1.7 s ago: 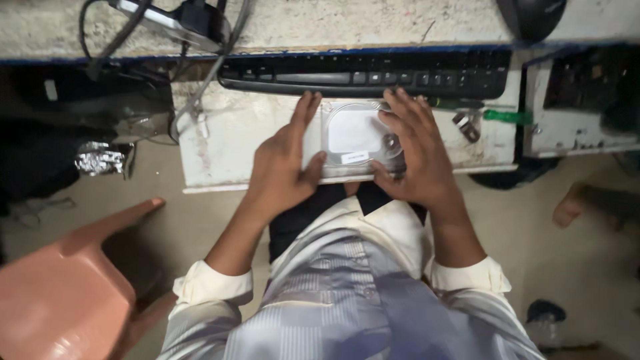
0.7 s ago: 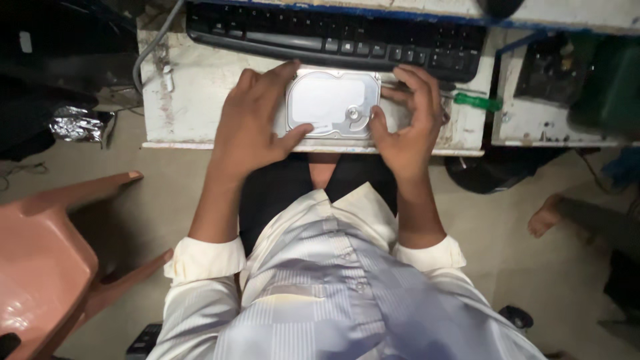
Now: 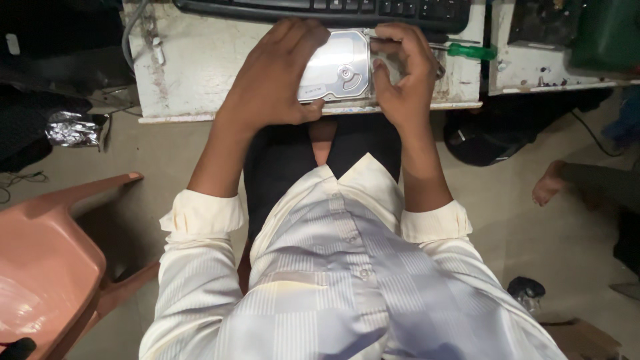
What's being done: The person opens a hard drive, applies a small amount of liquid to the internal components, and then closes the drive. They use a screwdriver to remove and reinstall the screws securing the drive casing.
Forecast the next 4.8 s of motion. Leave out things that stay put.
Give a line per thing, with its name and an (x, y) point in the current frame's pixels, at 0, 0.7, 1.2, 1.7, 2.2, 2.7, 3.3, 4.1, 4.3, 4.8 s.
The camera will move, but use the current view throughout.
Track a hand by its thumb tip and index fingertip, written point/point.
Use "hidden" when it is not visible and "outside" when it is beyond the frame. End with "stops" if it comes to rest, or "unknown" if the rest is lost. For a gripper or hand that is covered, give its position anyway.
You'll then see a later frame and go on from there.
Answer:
silver hard drive: (325, 66) (333, 53) (331, 57) stops
left hand: (317, 107)/(324, 36) (324, 92)/(333, 18) (329, 93)/(327, 29) (335, 88)/(328, 30) (334, 87)/(328, 36) (333, 89)/(327, 38) (332, 88)/(326, 36) (293, 42)/(288, 7) (290, 43)/(285, 7) (319, 101)/(312, 16)
right hand: (378, 66)/(379, 32) (344, 85)/(354, 47) (397, 6)/(407, 4) outside outside outside outside outside (438, 44)/(443, 32) (419, 43)/(417, 28)

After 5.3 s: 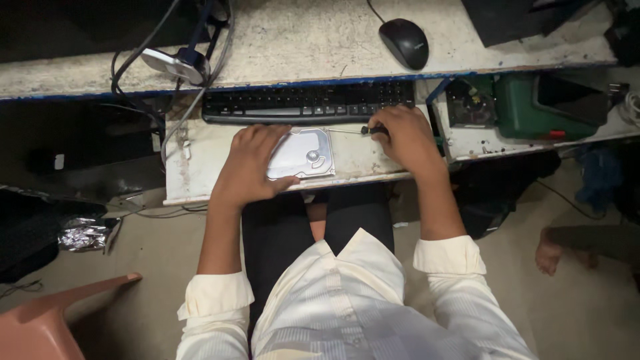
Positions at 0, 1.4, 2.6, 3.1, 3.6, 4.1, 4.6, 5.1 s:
black precision screwdriver with green and yellow handle: (373, 130) (380, 151) (333, 126) (341, 163) (343, 171) (338, 173) (337, 174) (363, 147)
left hand: (296, 183)/(286, 128) (295, 185)/(285, 130) (315, 181)/(308, 122) (317, 181)/(310, 126) (315, 183)/(310, 134) (315, 184)/(308, 133) (315, 184)/(309, 136) (315, 183)/(311, 140)
right hand: (374, 138)/(373, 126) (384, 157)/(369, 148) (343, 126)/(330, 121) (355, 164)/(338, 160) (356, 173)/(334, 168) (351, 177)/(331, 170) (348, 175)/(329, 168) (363, 150)/(357, 137)

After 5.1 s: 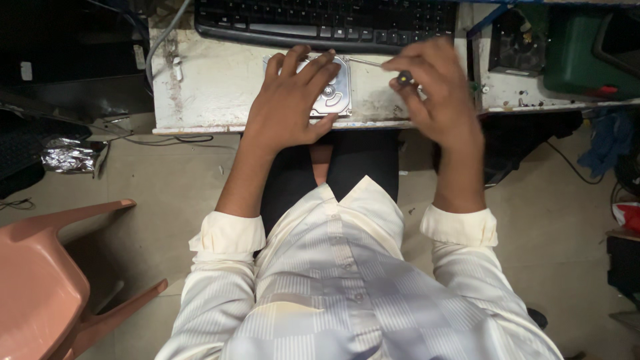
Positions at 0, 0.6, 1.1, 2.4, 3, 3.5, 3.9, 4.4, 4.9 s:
black precision screwdriver with green and yellow handle: (403, 79) (412, 89) (404, 91) (463, 85) (454, 86) (453, 88) (451, 84) (438, 87) (442, 82)
left hand: (332, 119)/(333, 65) (330, 120)/(335, 68) (329, 119)/(334, 68) (325, 109)/(334, 71) stops
right hand: (395, 84)/(392, 66) (422, 82)/(452, 51) (414, 85)/(442, 49) (498, 72)/(503, 61) (483, 69)/(503, 54) (480, 70)/(500, 53) (474, 69)/(499, 48) (458, 69)/(476, 51) (464, 71)/(480, 56)

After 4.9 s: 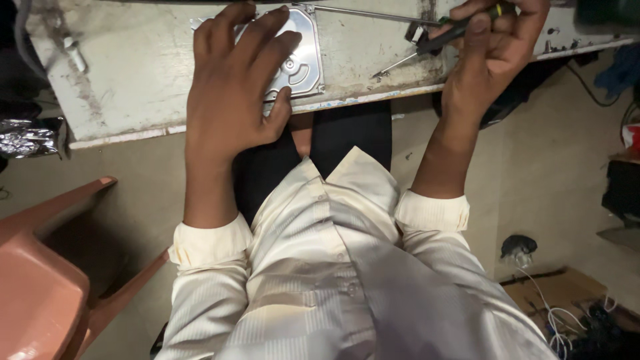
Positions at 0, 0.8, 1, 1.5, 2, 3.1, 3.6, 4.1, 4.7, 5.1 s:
black precision screwdriver with green and yellow handle: (446, 37) (431, 27) (428, 32) (372, 47) (301, 37) (366, 11) (299, 8) (297, 1) (301, 11) (305, 14)
left hand: (284, 99)/(287, 43) (289, 88)/(287, 39) (279, 81)/(280, 38) (263, 79)/(273, 38) (257, 82)/(274, 34) (274, 88)/(273, 48) (277, 87)/(275, 60) (278, 88)/(274, 58) (279, 89)/(275, 61) (284, 90)/(280, 69)
right hand: (477, 21)/outside (469, 2)/outside (410, 53)/(404, 34) (363, 90)/(357, 77) (301, 76)/(290, 69) (353, 23)/outside (288, 4)/outside (279, 5)/outside (282, 13)/outside (284, 19)/outside

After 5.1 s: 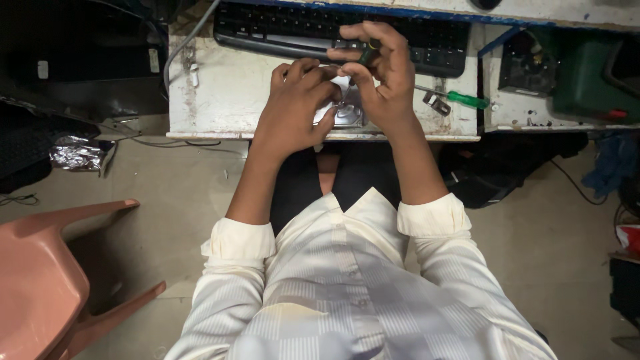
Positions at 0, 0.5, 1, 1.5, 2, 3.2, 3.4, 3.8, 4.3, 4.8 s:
black computer mouse: (485, 3) (485, 3) (485, 3) (485, 3) (485, 3) (485, 3) (485, 3) outside outside outside
black precision screwdriver with green and yellow handle: (364, 60) (356, 72) (361, 77) (359, 72) (358, 76) (366, 80) (360, 75) (359, 69) (354, 65) (362, 73)
left hand: (335, 114)/(335, 99) (334, 113)/(336, 97) (335, 114)/(337, 100) (333, 115)/(336, 98) (333, 116)/(338, 86) (370, 91)/(367, 69) (364, 77)/(375, 71) (359, 60)/(367, 58) (352, 62)/(364, 81) (360, 77)/(360, 78)
right hand: (347, 64)/(367, 27) (355, 67)/(356, 34) (357, 67)/(370, 36) (340, 77)/(357, 40) (341, 74)/(351, 45) (370, 92)/(376, 42) (403, 78)/(398, 22) outside outside outside

